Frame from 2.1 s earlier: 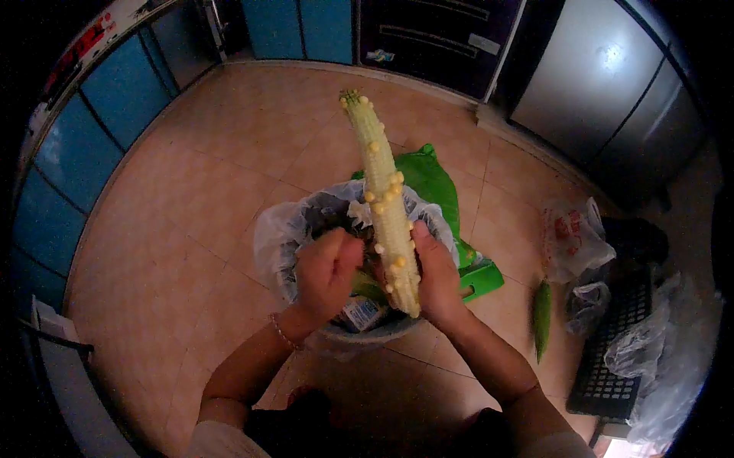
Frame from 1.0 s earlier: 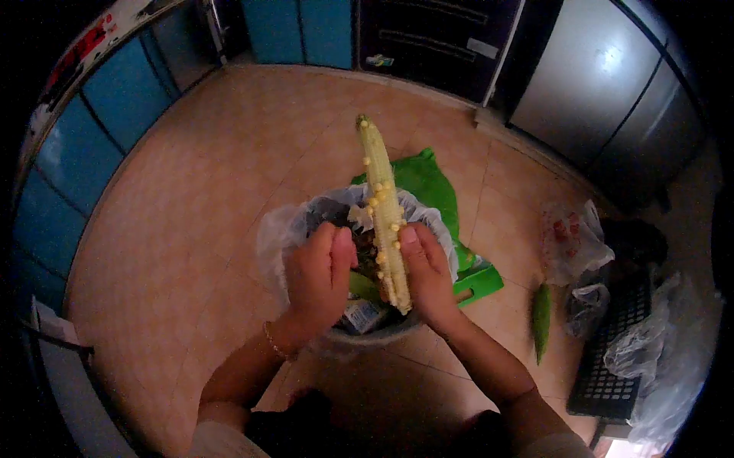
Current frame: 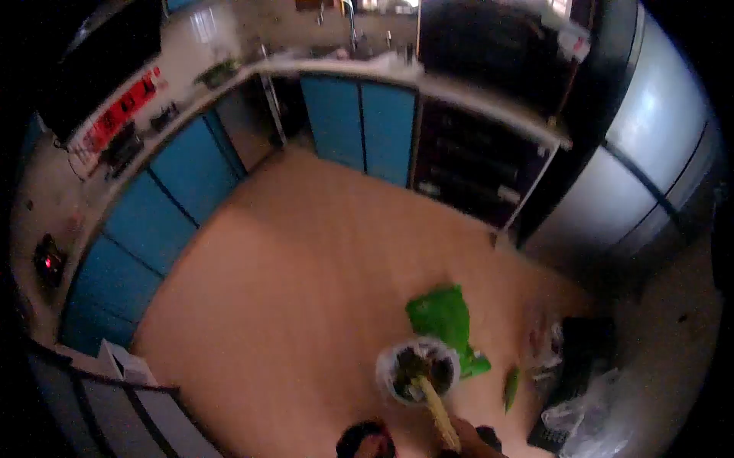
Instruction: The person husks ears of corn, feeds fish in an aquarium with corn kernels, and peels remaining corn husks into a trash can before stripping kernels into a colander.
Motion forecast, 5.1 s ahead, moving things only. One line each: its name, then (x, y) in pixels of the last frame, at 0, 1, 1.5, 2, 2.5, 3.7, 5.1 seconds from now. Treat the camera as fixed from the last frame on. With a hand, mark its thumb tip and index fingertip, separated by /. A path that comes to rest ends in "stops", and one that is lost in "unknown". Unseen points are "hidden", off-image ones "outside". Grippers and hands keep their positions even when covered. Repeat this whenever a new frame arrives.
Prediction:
pale corn cob with sparse kernels: (438, 412) (449, 194) (462, 194) (445, 165) (490, 159) (442, 95) hidden
left hand: (381, 416)/(379, 417) (264, 166)/(266, 174) outside outside outside outside outside
right hand: (454, 403)/(441, 410) (459, 193)/(446, 194) (473, 187)/(464, 192) (472, 153)/(474, 170) (478, 149)/(493, 168) (448, 87)/(454, 103) (448, 100)/(453, 113)

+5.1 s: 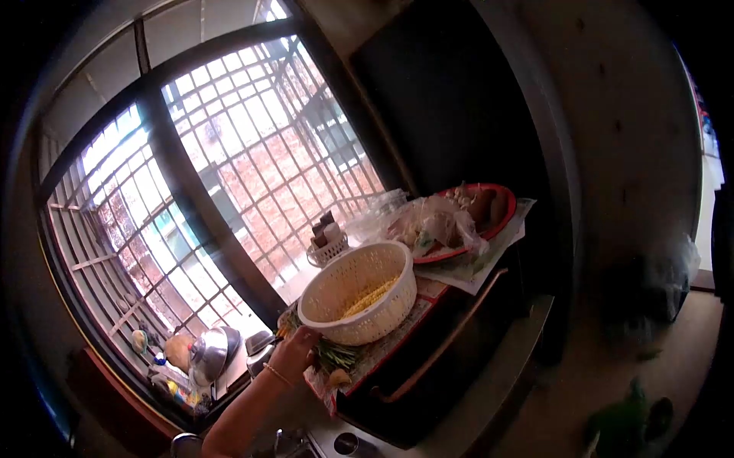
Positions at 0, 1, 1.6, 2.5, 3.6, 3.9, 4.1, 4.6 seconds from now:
pale corn cob with sparse kernels: hidden (592, 452) (595, 453) hidden hidden hidden hidden outside
white plastic colander of corn: (359, 293) (359, 293) (358, 297) (366, 262) hidden hidden hidden outside
left hand: (313, 351)/(320, 336) (313, 354)/(319, 333) (299, 304)/(302, 324) (282, 293)/(284, 290) unknown
right hand: (575, 436)/(577, 431) (591, 450)/(590, 446) (594, 455)/(592, 451) unknown

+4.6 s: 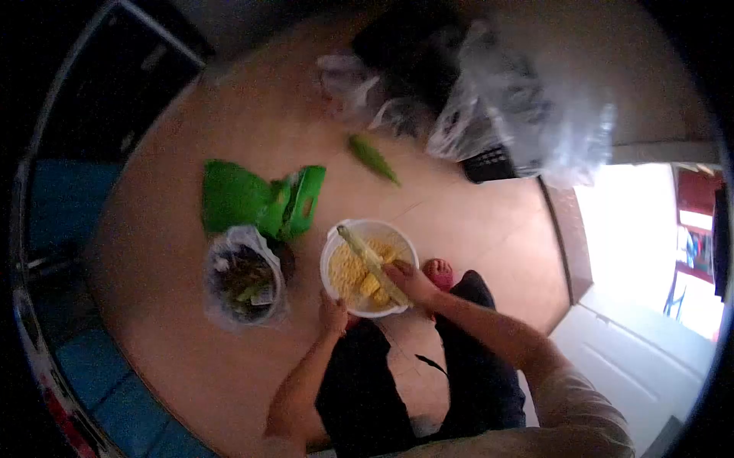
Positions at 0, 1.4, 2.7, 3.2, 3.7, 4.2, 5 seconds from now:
pale corn cob with sparse kernels: (374, 266) (350, 271) (349, 285) (350, 281) (368, 280) (376, 275) (372, 274)
left hand: (340, 300)/(321, 287) (359, 284)/(356, 276) (364, 304)/(353, 285) (362, 294)/(352, 283) (369, 292)/(366, 287) (356, 286)/(379, 279) (358, 298)/(356, 297)
right hand: (385, 267)/(383, 271) (373, 283)/(371, 284) (376, 288)/(373, 295) (373, 297)/(370, 299) (369, 279)/(367, 280) (376, 271)/(371, 275) (371, 269)/(366, 270)

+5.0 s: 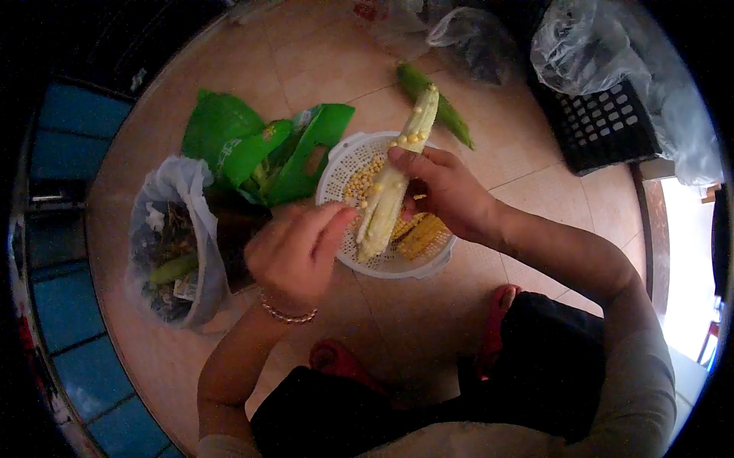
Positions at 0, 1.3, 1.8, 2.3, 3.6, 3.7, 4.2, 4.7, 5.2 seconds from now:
pale corn cob with sparse kernels: (397, 174) (405, 178) (420, 173) (413, 175) (409, 173) (411, 171) (417, 174) (405, 178) (442, 170)
left hand: (343, 211)/(336, 205) (368, 233)/(368, 227) (412, 222)/(411, 230) (429, 233)/(402, 219) (346, 195)/(342, 196) (340, 192)/(342, 189) (144, 248)/(137, 260) (295, 199)/(303, 201) (349, 188)/(347, 181)
right hand: (396, 152)/(384, 167) (412, 168)/(384, 165) (404, 154)/(388, 168) (397, 154)/(386, 161) (404, 163)/(393, 164) (408, 172)/(389, 170) (420, 159)/(403, 169) (409, 155)/(389, 162) (443, 142)/(417, 154)

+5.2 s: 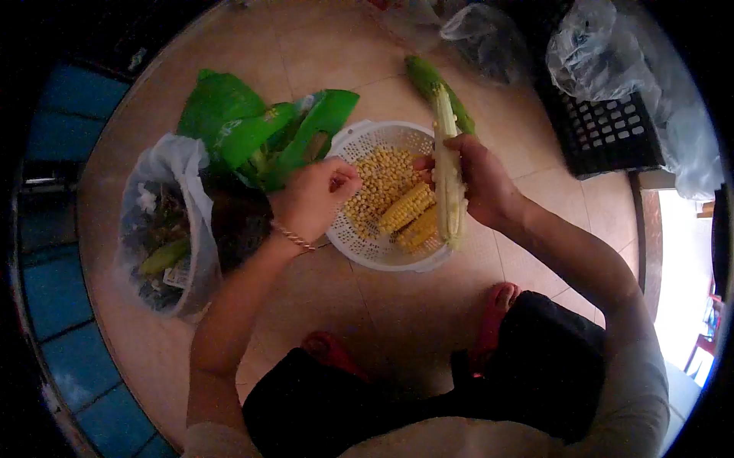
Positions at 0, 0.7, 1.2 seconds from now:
pale corn cob with sparse kernels: (448, 167) (450, 220) (437, 284)
left hand: (354, 178)/(351, 172) (372, 213)/(400, 184) (384, 178)/(383, 185)
right hand: (452, 140)/(424, 150) (452, 219)/(441, 213) (433, 287)/(424, 280)

